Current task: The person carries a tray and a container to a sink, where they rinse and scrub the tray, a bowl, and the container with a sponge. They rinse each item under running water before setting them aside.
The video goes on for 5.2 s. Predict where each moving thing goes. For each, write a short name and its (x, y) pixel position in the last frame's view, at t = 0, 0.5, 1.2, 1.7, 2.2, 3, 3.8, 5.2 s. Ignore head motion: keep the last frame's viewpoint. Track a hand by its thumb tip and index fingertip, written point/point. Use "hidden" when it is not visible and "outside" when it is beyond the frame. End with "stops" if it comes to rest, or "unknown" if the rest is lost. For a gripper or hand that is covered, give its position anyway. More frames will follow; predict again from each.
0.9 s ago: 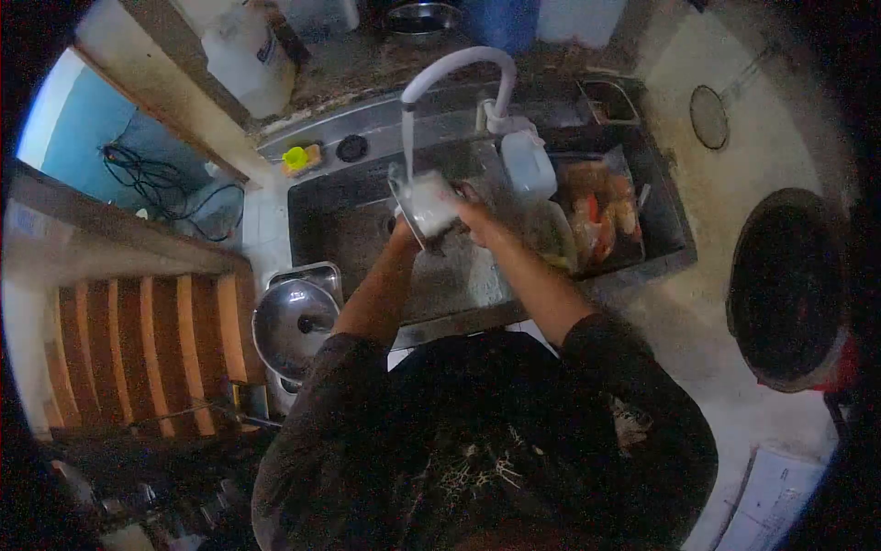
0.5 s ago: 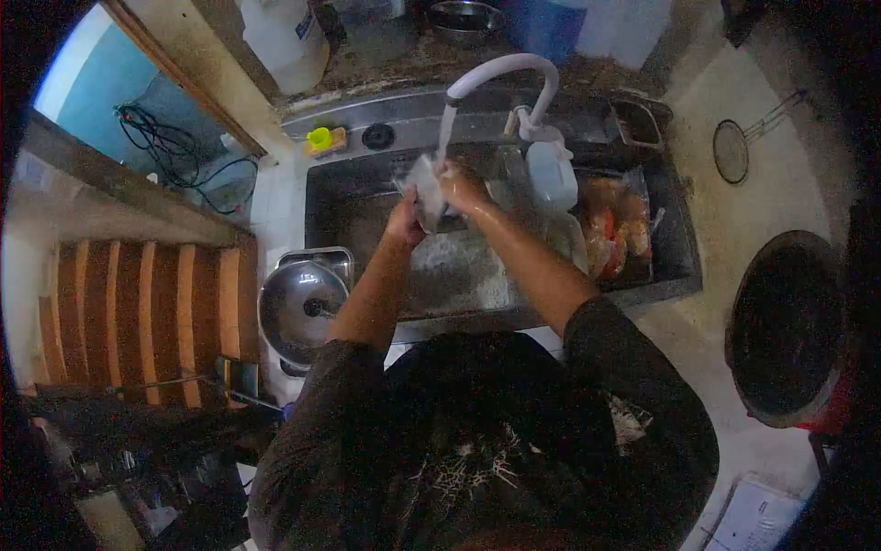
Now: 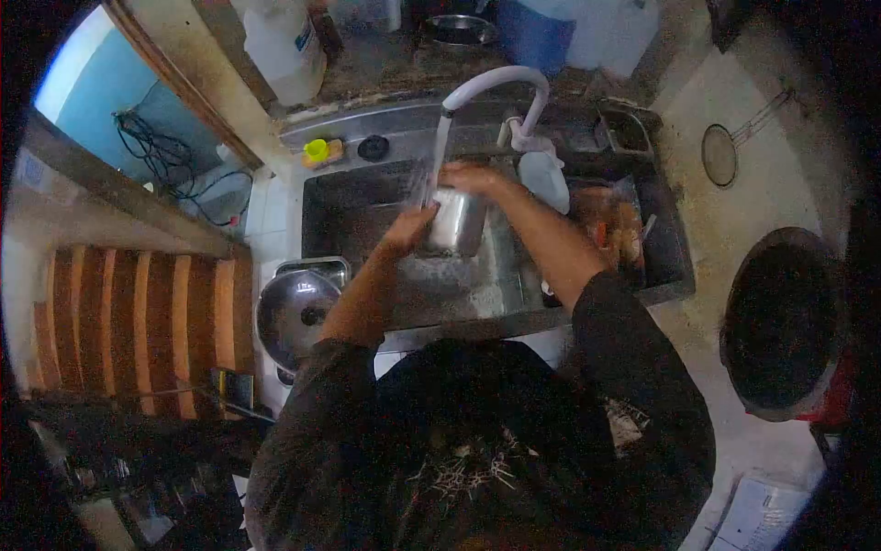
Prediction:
small rectangular steel container: (453, 222) (423, 203) (440, 202) (431, 213) (425, 228) (428, 175) (447, 213) (443, 201)
left hand: (433, 218)/(429, 212) (396, 185)/(413, 190) (418, 175)/(427, 188) (412, 187)/(427, 188) (414, 222)/(421, 199) (414, 205)/(417, 205) (427, 181)/(438, 194) (400, 186)/(408, 191)
right hand: (431, 178)/(432, 170) (418, 171)/(412, 161) (446, 174)/(449, 152) (427, 214)/(427, 206) (435, 183)/(434, 179) (456, 167)/(461, 159) (467, 225)/(469, 217) (473, 205)/(476, 199)

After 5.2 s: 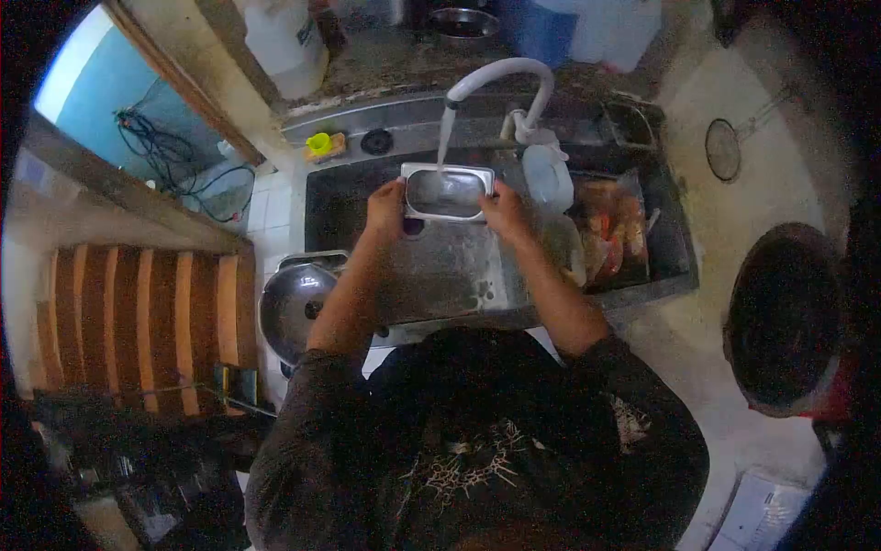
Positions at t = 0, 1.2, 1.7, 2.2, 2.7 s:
small rectangular steel container: (447, 193) (409, 190) (442, 186) (405, 141) (369, 167)
left hand: (405, 178)/(412, 184) (371, 167)/(405, 171) (414, 164)/(414, 158) (395, 153)/(402, 125) (352, 170)/(342, 146)
right hand: (478, 198)/(480, 191) (452, 202)/(445, 197) (476, 217)/(477, 205) (446, 186)/(439, 187) (567, 151)/(560, 149)

